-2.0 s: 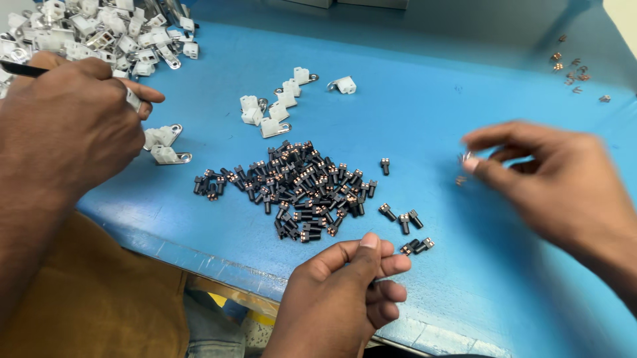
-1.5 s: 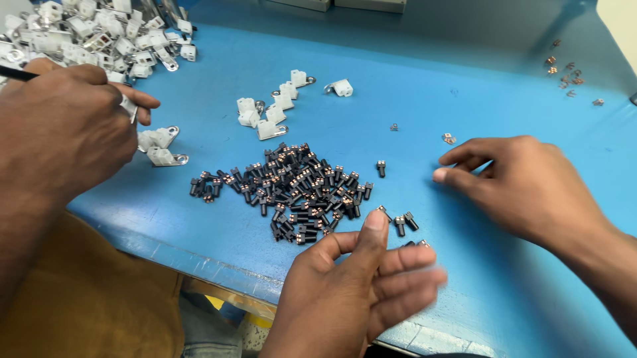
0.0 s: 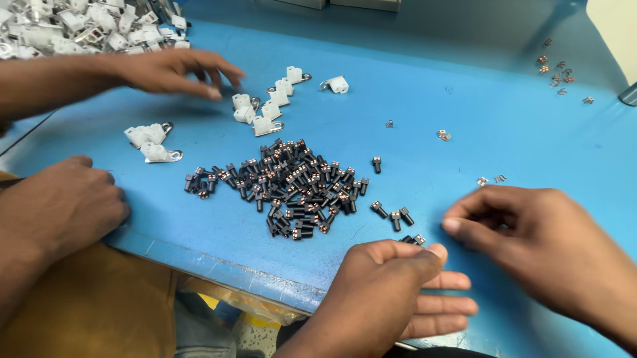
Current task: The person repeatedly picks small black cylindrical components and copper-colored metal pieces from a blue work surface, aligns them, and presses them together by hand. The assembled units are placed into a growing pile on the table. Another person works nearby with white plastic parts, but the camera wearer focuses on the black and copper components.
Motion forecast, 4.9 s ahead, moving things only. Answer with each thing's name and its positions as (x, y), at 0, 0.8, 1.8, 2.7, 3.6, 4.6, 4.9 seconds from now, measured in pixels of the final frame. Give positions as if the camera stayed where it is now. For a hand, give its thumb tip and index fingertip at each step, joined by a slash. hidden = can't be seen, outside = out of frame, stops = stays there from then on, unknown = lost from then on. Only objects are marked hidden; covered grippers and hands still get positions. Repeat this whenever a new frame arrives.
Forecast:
small black cylindrical component: hidden hidden hidden (425, 191) hidden (407, 200) (402, 198)
handful of black components: hidden hidden hidden (396, 241) (340, 221) (349, 275) (349, 267)
small copper clip: (389, 123) (389, 123) (389, 123) (389, 123) (381, 125) (413, 199) (406, 195)
left hand: (427, 254)/(431, 265) (222, 209)/(221, 189) (117, 165)/(118, 160) (390, 165)/(406, 198) (376, 197)/(386, 200) (388, 204)/(405, 199) (375, 206)/(391, 208)
right hand: (452, 233)/(452, 231) (413, 170)/(407, 153) (423, 202)/(410, 192) (460, 173)/(446, 166) (383, 129)/(383, 118) (429, 175)/(389, 201) (413, 200)/(388, 189)

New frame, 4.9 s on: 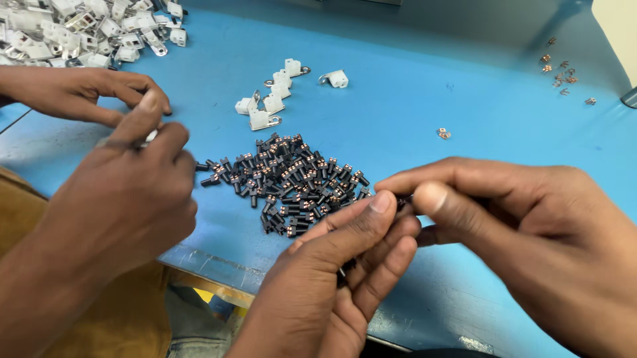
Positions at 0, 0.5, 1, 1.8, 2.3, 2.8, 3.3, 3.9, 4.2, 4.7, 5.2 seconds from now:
small black cylindrical component: hidden hidden hidden (393, 190) (397, 208) (404, 198) (390, 216) (411, 201) (406, 202) stops
small black cylindrical component: hidden hidden hidden hidden hidden hidden hidden hidden hidden (364, 231) (405, 188)
handful of black components: (345, 271) (342, 267) (350, 277) (365, 251) (373, 274) (370, 265) (356, 281) (372, 287) (356, 267) (365, 257) (378, 260)
small copper clip: (408, 199) (398, 198) (391, 194) stops
small copper clip: hidden hidden (444, 169) (424, 182) (405, 205) (409, 195) (393, 212) (400, 202) stops
small copper clip: (443, 132) (443, 132) (443, 132) (443, 132) (443, 132) (443, 132) (443, 132) (443, 132) (437, 133) (432, 150) (426, 175)
left hand: (374, 208)/(391, 210) (336, 220)/(359, 227) (355, 219)/(368, 232) (370, 168)/(393, 197) (367, 183)/(407, 212) (373, 179)/(397, 213) (363, 195)/(383, 231) (361, 214)/(391, 247) (350, 230)/(365, 225) (343, 210)/(373, 206) (382, 184)/(406, 187)
right hand: (416, 204)/(389, 191) (409, 197)/(409, 183) (450, 180)/(467, 173) (449, 158)/(424, 178) (422, 179)/(392, 204) (425, 176)/(394, 201) (406, 187)/(384, 211) (423, 195)/(417, 193) (436, 134)/(444, 136) (474, 172)/(458, 188) (451, 161)/(426, 178)

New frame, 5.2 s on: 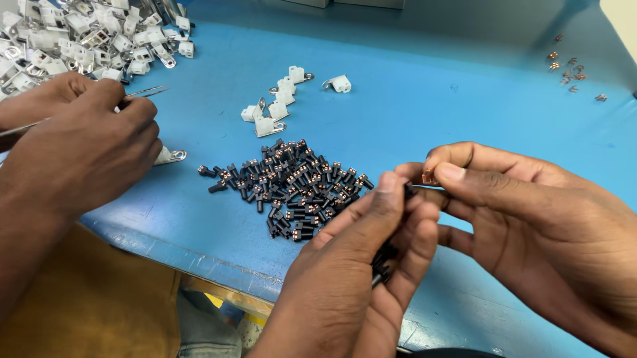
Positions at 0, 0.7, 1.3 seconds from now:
small black cylindrical component: (409, 190) (431, 193) (420, 206)
handful of black components: (383, 263) (383, 269) (381, 285)
small copper clip: (428, 177) (431, 188) (418, 201)
left hand: (385, 187)/(409, 189) (407, 191)/(422, 188) (374, 240)/(379, 234)
right hand: (453, 163)/(428, 180) (451, 181)/(427, 187) (451, 190)/(445, 187)

